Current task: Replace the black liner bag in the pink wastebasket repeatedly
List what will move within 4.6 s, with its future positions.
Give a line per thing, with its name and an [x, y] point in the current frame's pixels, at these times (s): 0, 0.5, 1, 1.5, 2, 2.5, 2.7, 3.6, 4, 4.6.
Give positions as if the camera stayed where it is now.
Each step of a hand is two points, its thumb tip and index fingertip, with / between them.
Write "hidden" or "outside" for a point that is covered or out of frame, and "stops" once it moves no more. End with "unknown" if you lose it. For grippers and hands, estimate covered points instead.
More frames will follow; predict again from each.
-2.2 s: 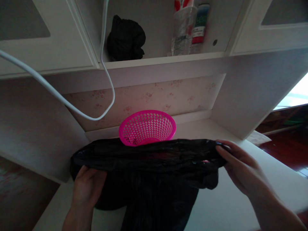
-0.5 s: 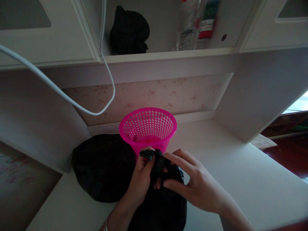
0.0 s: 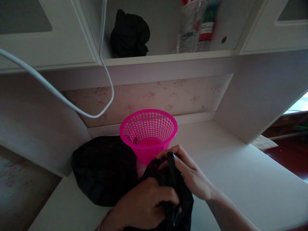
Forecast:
black trash bag with tie handles: [171, 196] [164, 195] [159, 199] [153, 199] [153, 203] [152, 205] [150, 209] [148, 201] [150, 198] [149, 206]
left hand: [173, 214]/[179, 216] [150, 179]/[170, 169] [153, 168]/[162, 163] [155, 169]/[152, 167] [159, 177]/[151, 168] [153, 170]/[150, 166] [152, 171]/[157, 167] [129, 158]/[132, 161] [122, 163]/[123, 166] [161, 167]/[157, 177]
right hand: [171, 155]/[164, 159] [170, 164]/[170, 157] [166, 176]/[158, 177] [160, 195]/[154, 171] [170, 170]/[177, 172] [168, 180]/[168, 173] [165, 182]/[163, 166] [187, 167]/[182, 171] [197, 163]/[192, 166] [152, 182]/[154, 155]

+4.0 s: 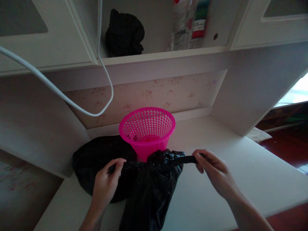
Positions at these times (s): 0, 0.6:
left hand: [123, 159]/[124, 162] [161, 159]/[157, 169]
right hand: [194, 154]/[190, 158] [153, 173]/[153, 149]

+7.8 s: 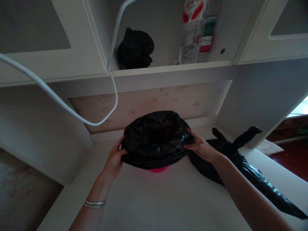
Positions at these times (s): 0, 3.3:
pink plastic wastebasket: [158, 169] [160, 177]
black liner bag: [156, 140] [158, 172]
left hand: [130, 152]/[127, 136] [153, 217]/[157, 228]
right hand: [185, 145]/[183, 127] [195, 230]/[189, 206]

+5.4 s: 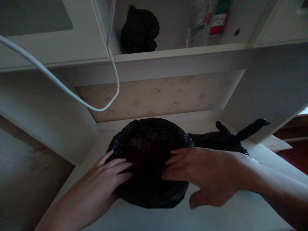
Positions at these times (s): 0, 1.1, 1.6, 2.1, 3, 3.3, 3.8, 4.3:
pink plastic wastebasket: [151, 164] [150, 155] [150, 163] [151, 162] [150, 155] [153, 155] [159, 162] [159, 162]
black liner bag: [150, 160] [148, 154] [148, 163] [147, 162] [147, 153] [151, 152] [157, 160] [158, 161]
left hand: [120, 187]/[138, 181] [167, 190]/[167, 168] [134, 194]/[150, 182] [127, 196]/[138, 202] [166, 202]/[162, 172] [151, 177]/[160, 179] [151, 208]/[161, 183] [158, 212]/[155, 183]
right hand: [190, 205]/[163, 178] [174, 189]/[175, 179] [185, 214]/[156, 178] [184, 193]/[178, 186] [181, 178]/[164, 162] [180, 168]/[180, 170] unknown

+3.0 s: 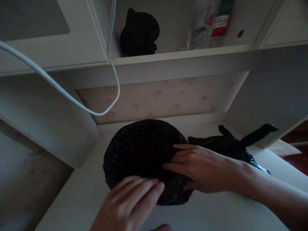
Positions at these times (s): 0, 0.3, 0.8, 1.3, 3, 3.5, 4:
pink plastic wastebasket: [149, 162] [152, 161] [158, 170] [158, 170] hidden hidden [158, 174]
black liner bag: [146, 159] [150, 158] [156, 168] [157, 169] hidden hidden [158, 174]
left hand: [165, 217]/[161, 183] [150, 186]/[159, 188] [149, 222]/[160, 194] [156, 228]/[153, 194] unknown
right hand: [182, 188]/[164, 169] [181, 176]/[181, 178] unknown

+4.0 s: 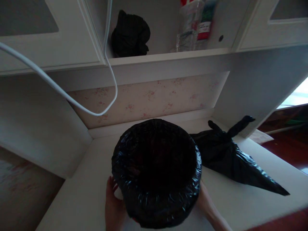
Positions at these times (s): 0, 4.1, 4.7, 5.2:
pink plastic wastebasket: [157, 172] [173, 156] stops
black trash bag with tie handles: [230, 158] [237, 149] [214, 140] [181, 126]
black liner bag: [157, 172] [97, 161] [89, 174] [89, 174]
left hand: [126, 186]/[114, 173] [118, 168]/[117, 162] [148, 160]/[153, 143] [149, 151]/[153, 147]
right hand: [186, 181]/[184, 168] [236, 134]/[238, 133] unknown

